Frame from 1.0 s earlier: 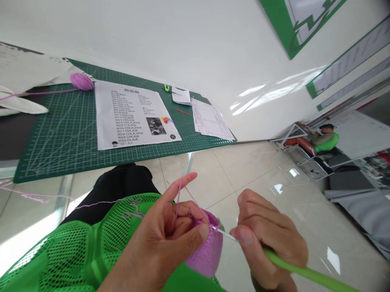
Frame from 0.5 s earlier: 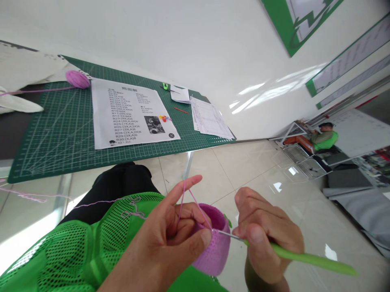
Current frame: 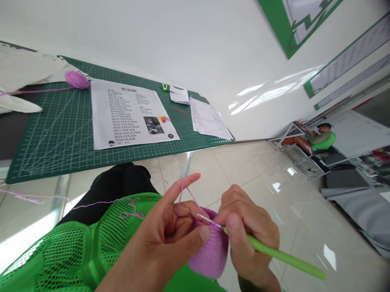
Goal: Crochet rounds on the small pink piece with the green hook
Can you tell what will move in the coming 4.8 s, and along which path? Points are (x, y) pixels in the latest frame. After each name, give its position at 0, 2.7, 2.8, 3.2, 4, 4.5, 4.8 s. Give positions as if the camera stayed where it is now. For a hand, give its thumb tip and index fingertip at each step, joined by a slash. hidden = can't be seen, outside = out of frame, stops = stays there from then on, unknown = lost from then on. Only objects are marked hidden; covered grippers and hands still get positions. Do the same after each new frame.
pink crochet piece: (210, 247) (218, 255) (220, 256) (222, 249) (216, 233) (215, 232) (223, 224)
green-handled crochet hook: (255, 243) (295, 258) (291, 257) (273, 253) (259, 249) (265, 248) (267, 245)
left hand: (222, 219)/(195, 174) (230, 235)/(217, 189) (234, 237)/(219, 190) (243, 233)/(217, 187) (234, 224)/(192, 167) (205, 188)/(207, 175) (215, 197)/(217, 188)
right hand: (229, 210)/(218, 233) (267, 230)/(262, 257) unknown

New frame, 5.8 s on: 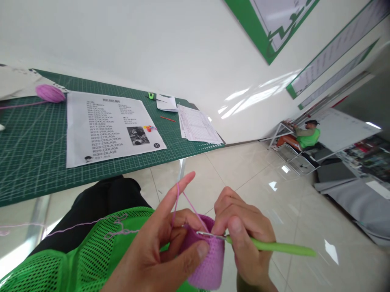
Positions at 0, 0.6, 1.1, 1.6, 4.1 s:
pink crochet piece: (206, 255) (199, 263) (198, 273) (197, 264) (168, 265)
green-handled crochet hook: (255, 244) (248, 256) (242, 227) (244, 252) hidden
left hand: (212, 231)/(184, 175) (212, 235)/(179, 177) (207, 242)/(190, 184) (209, 236)/(189, 181) (184, 240)/(170, 186)
right hand: (227, 219)/(216, 245) (209, 226)/(200, 246) (209, 215)/(209, 250) (205, 223)/(204, 247) unknown

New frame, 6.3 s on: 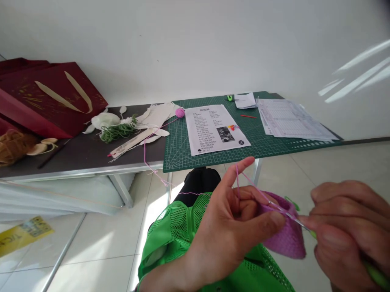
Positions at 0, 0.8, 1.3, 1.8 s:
pink crochet piece: (284, 230) (287, 237) (289, 244) (305, 254)
green-handled crochet hook: (344, 252) (385, 278) hidden hidden
left hand: (309, 238)/(260, 161) (313, 242)/(272, 169) (323, 255)/(281, 173) (344, 287)/(292, 179)
right hand: (293, 224)/(313, 245) (313, 235)/(345, 270) unknown

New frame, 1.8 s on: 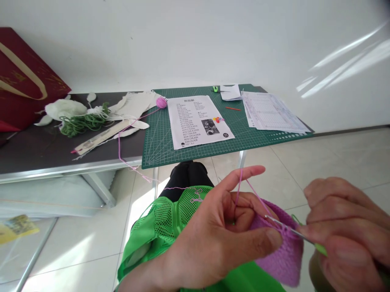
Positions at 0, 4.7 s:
pink crochet piece: (280, 247) (263, 237)
left hand: (315, 278)/(271, 171) (282, 249)/(238, 147)

